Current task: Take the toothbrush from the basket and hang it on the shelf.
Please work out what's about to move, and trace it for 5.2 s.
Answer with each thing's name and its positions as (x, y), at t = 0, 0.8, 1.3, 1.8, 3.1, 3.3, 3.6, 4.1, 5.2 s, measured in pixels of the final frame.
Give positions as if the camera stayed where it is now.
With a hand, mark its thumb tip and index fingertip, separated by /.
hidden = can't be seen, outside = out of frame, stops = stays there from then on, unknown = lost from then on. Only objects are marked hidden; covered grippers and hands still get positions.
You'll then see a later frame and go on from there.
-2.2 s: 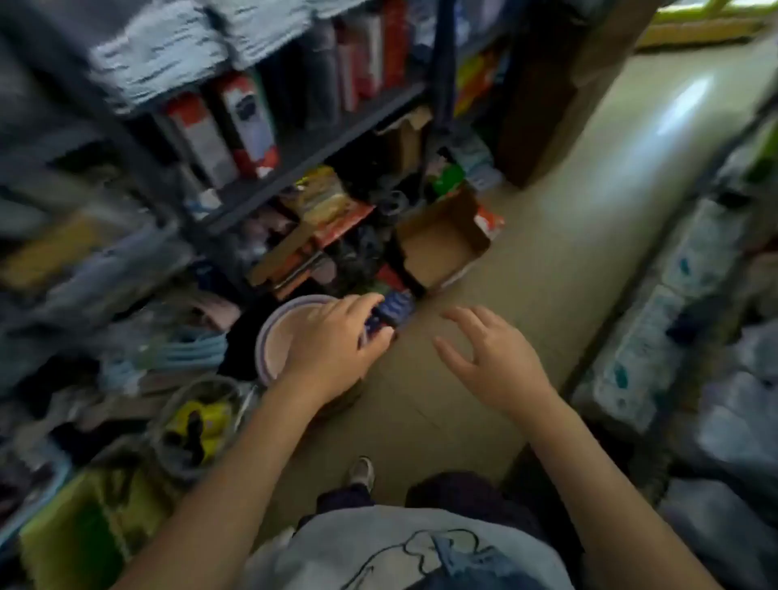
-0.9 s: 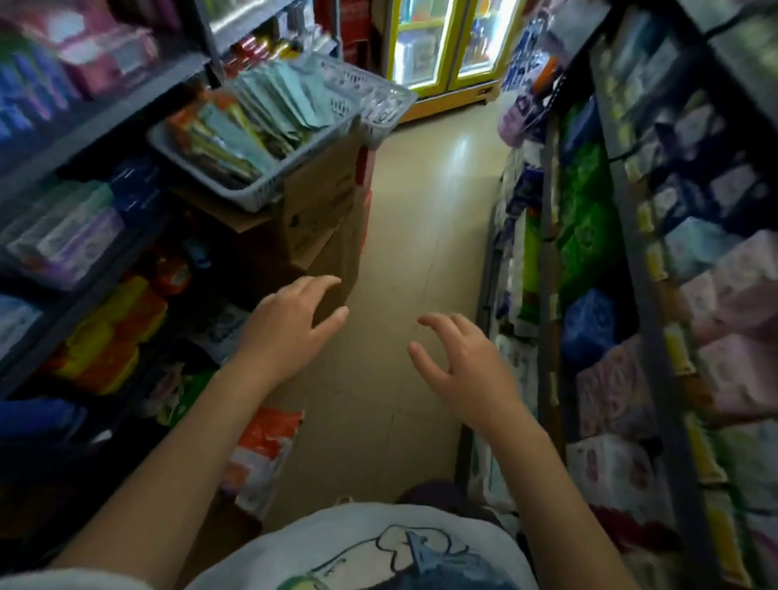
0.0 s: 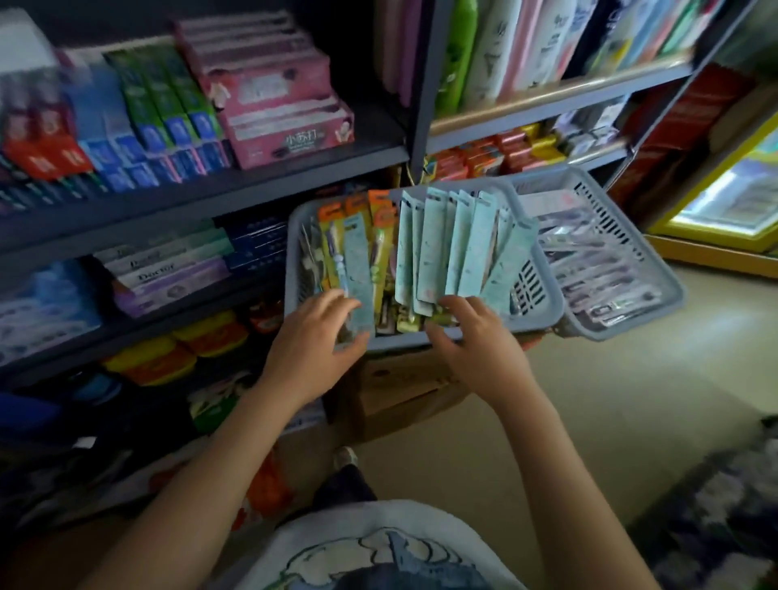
green toothbrush in yellow pack: hidden hidden hidden (522, 179) (349, 274) (85, 468) outside outside outside
green toothbrush in yellow pack: hidden hidden hidden hidden (300, 297) (155, 403) outside outside hidden
blue toothbrush in yellow pack: hidden hidden hidden hidden (269, 327) (108, 444) outside outside hidden
left hand: (366, 329)/(355, 298) (441, 242)/(401, 204) (438, 247)/(412, 233) (423, 199)/(418, 197) (302, 286)/(295, 275) (137, 387)/(145, 366) outside outside unknown
right hand: (428, 323)/(439, 299) (438, 239)/(469, 226) (447, 236)/(455, 229) (468, 206)/(465, 206) (301, 271)/(307, 267) (138, 364)/(135, 366) outside outside outside

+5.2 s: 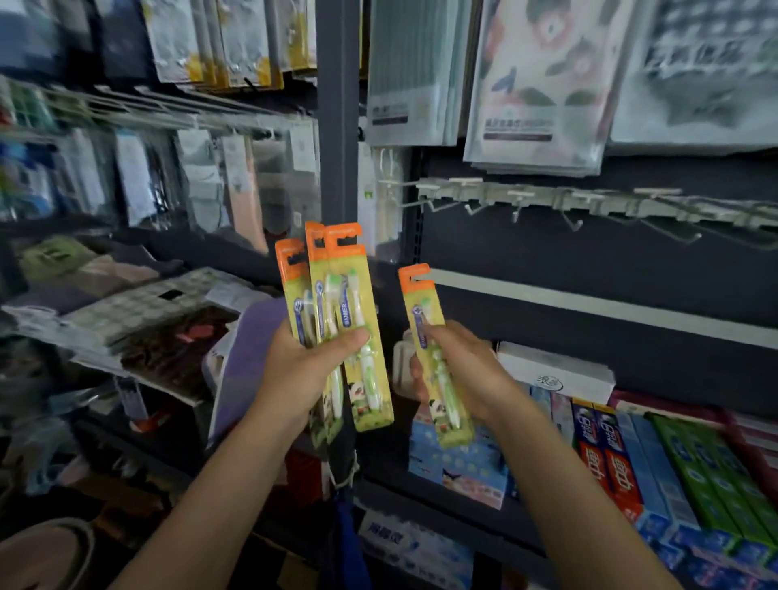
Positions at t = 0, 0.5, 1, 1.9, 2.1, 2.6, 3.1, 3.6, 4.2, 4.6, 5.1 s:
green toothbrush in yellow pack: (435, 355) (400, 277) (412, 265) (431, 248) (433, 244) (443, 241) stops
green toothbrush in yellow pack: (360, 326) (347, 300) (348, 304) (408, 332) (410, 328) (407, 334) (426, 313) (425, 256) (431, 253) (431, 245) (429, 241)
green toothbrush in yellow pack: (326, 322) (319, 304) (326, 314) (382, 335) (386, 333) (382, 338) (373, 333) (380, 329) (397, 330) (411, 323) (422, 310)
blue toothbrush in yellow pack: (303, 335) (294, 312) (300, 316) (369, 338) (372, 335) (369, 339) (357, 338) (361, 339) (378, 324) (388, 335) (401, 324)
left hand: (364, 338)/(348, 313) (355, 312)/(334, 290) (360, 318)/(339, 290) (416, 330)/(400, 304) (420, 329)/(401, 302) (421, 332)/(393, 305) (391, 315)/(392, 314) (395, 308)/(399, 313) (404, 295)/(408, 299) (408, 298)/(408, 299) (420, 293)/(420, 294)
right hand: (420, 329)/(418, 338) (400, 288)/(400, 285) (410, 270)/(411, 274) (428, 289)/(419, 300) (422, 283)/(415, 298) (435, 307)/(419, 325) (425, 322)/(418, 318) (422, 270)/(416, 277) (432, 284)/(425, 291) (429, 276)/(421, 298) (425, 313)/(426, 323)

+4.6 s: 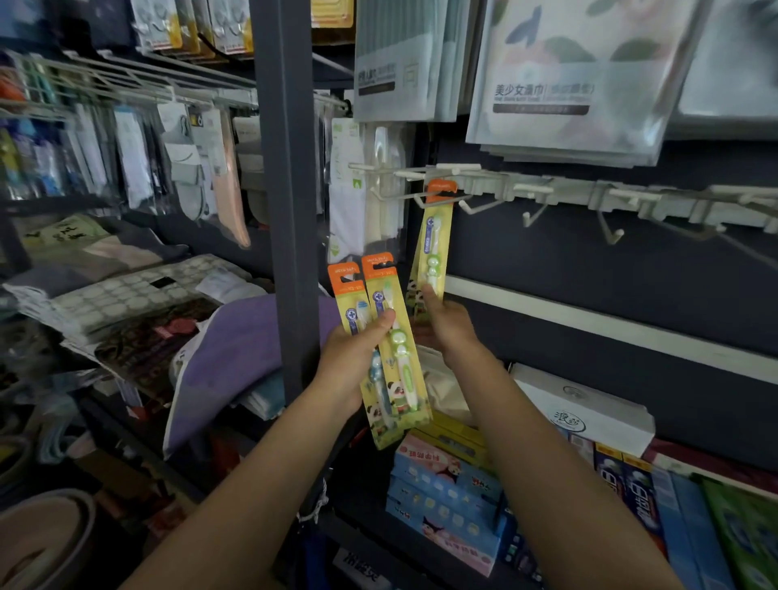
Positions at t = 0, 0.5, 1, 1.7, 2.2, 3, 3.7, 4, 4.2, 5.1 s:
green toothbrush in yellow pack: (397, 341) (412, 325) (440, 278) (458, 260) (458, 247) stops
blue toothbrush in yellow pack: (365, 355) (381, 343) (381, 344) (382, 345) (417, 332) (480, 288) (485, 264) stops
left hand: (392, 312)/(394, 313) (408, 307)/(409, 308) (408, 299)/(398, 312) (392, 291)/(397, 305) (421, 300)/(425, 304) (486, 264)/(478, 255) (464, 302)/(461, 301) (451, 339)/(453, 344) (451, 398)/(456, 400) outside
right hand: (427, 284)/(417, 309) (412, 332)/(414, 343) (440, 288)/(437, 289) (446, 281)/(433, 299) (462, 319)/(459, 337) (476, 311)/(470, 316) (467, 313)/(465, 324) (480, 348)/(479, 362) (509, 421)/(509, 421) unknown

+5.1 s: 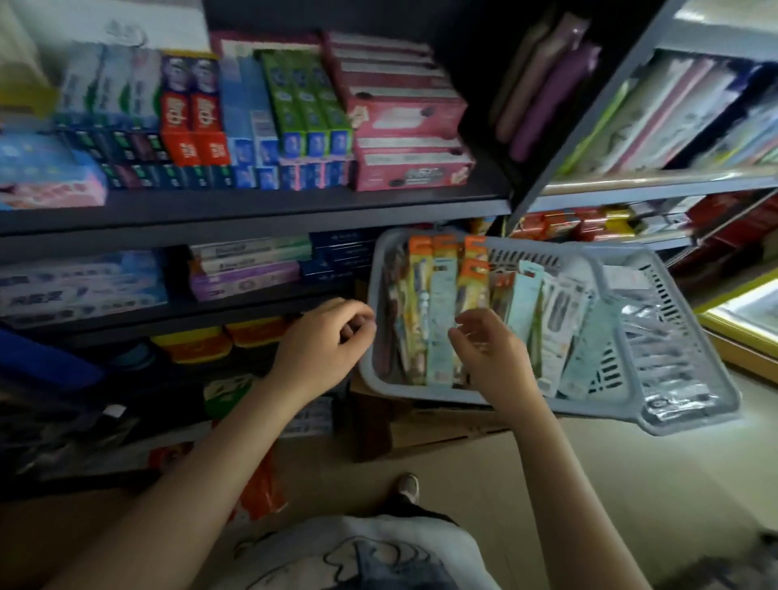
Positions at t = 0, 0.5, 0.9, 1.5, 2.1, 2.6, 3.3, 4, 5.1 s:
green toothbrush in yellow pack: hidden hidden hidden hidden (636, 263) (98, 428) hidden hidden outside
pink toothbrush in yellow pack: (523, 310) (523, 310) (515, 320) (544, 318) (514, 302) (216, 344) outside outside outside
green toothbrush in yellow pack: hidden hidden hidden hidden (473, 290) (173, 327) outside outside outside
green toothbrush in yellow pack: hidden hidden hidden hidden (453, 294) (145, 347) outside outside outside
left hand: (372, 319)/(374, 312) (451, 322)/(408, 286) (478, 327)/(419, 287) (444, 307)/(444, 322) (483, 277)/(467, 266) (241, 341)/(226, 303) outside outside outside
right hand: (450, 328)/(454, 321) (517, 320)/(536, 311) (498, 316)/(519, 298) (516, 306)/(517, 290) (481, 274)/(476, 256) (197, 274)/(190, 288) outside outside outside

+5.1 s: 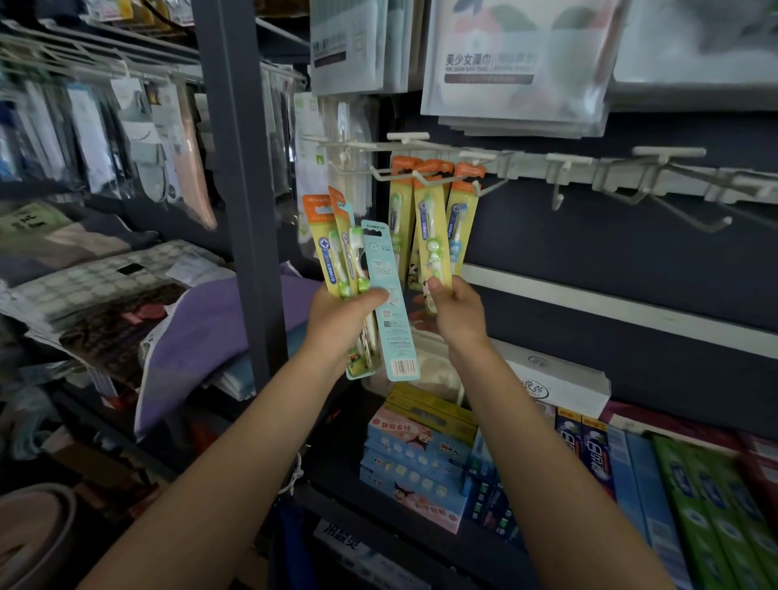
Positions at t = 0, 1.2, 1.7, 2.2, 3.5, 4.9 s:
green toothbrush in yellow pack: (433, 243) (398, 222) stops
pink toothbrush in yellow pack: (390, 302) (401, 287) (420, 265) (453, 262) (446, 232) (446, 232)
green toothbrush in yellow pack: (355, 277) (355, 266) (356, 272) (357, 281) (377, 300) (383, 229)
green toothbrush in yellow pack: (336, 282) (340, 273) (343, 276) (346, 281) (353, 305) (336, 299)
blue toothbrush in yellow pack: hidden hidden hidden hidden (366, 294) (332, 293)
left hand: (384, 293)/(381, 277) (393, 292)/(386, 275) (397, 290)/(390, 277) (399, 291)/(392, 286) (393, 308)/(386, 291) (335, 268)/(341, 272)
right hand: (433, 281)/(425, 286) (402, 306)/(403, 306) (420, 299)/(413, 318) (451, 269)/(439, 281) (377, 343)/(396, 345) (383, 268)/(376, 299)

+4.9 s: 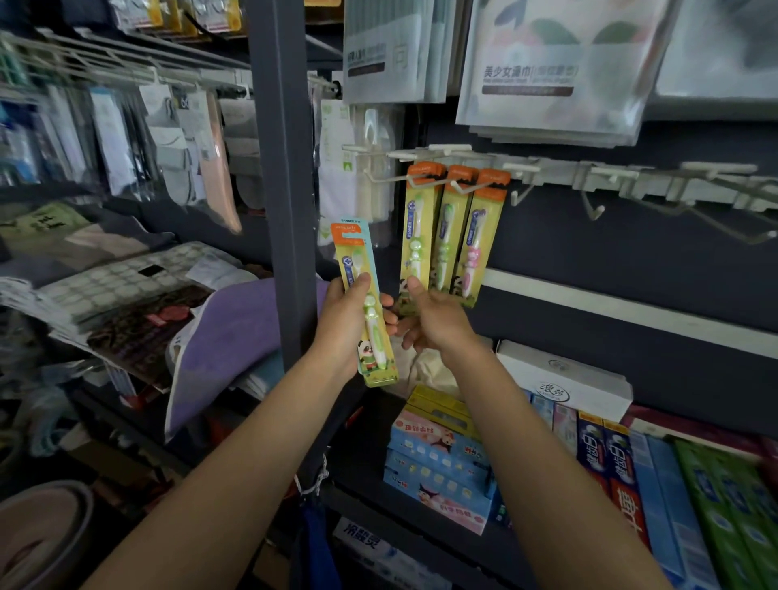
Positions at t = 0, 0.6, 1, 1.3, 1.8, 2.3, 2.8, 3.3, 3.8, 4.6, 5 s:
green toothbrush in yellow pack: (366, 304) (373, 306) (392, 301) (398, 298) (441, 263) (427, 252) (445, 239) stops
blue toothbrush in yellow pack: (362, 298) (360, 306) (372, 304) (373, 320) (356, 313) (363, 305) (369, 311) (391, 300) (449, 277) (484, 250) (486, 252)
left hand: (365, 274)/(370, 277) (377, 285)/(380, 288) (397, 288)/(398, 285) (385, 297)/(390, 292) (369, 293)/(375, 291) (374, 289)/(379, 286) (358, 279)/(396, 297) (409, 300)/(409, 295) (446, 316)/(452, 303) (472, 275)/(470, 287) (439, 388)/(440, 371)
right hand: (410, 274)/(403, 303) (415, 309)/(401, 327) (382, 339)/(390, 341) (401, 328)/(404, 335) (432, 285)/(433, 292) (404, 312)/(400, 326) (418, 292)/(414, 312) (402, 325)/(407, 339) (450, 328)/(446, 328) (463, 303)/(455, 317) (499, 407)/(499, 404)

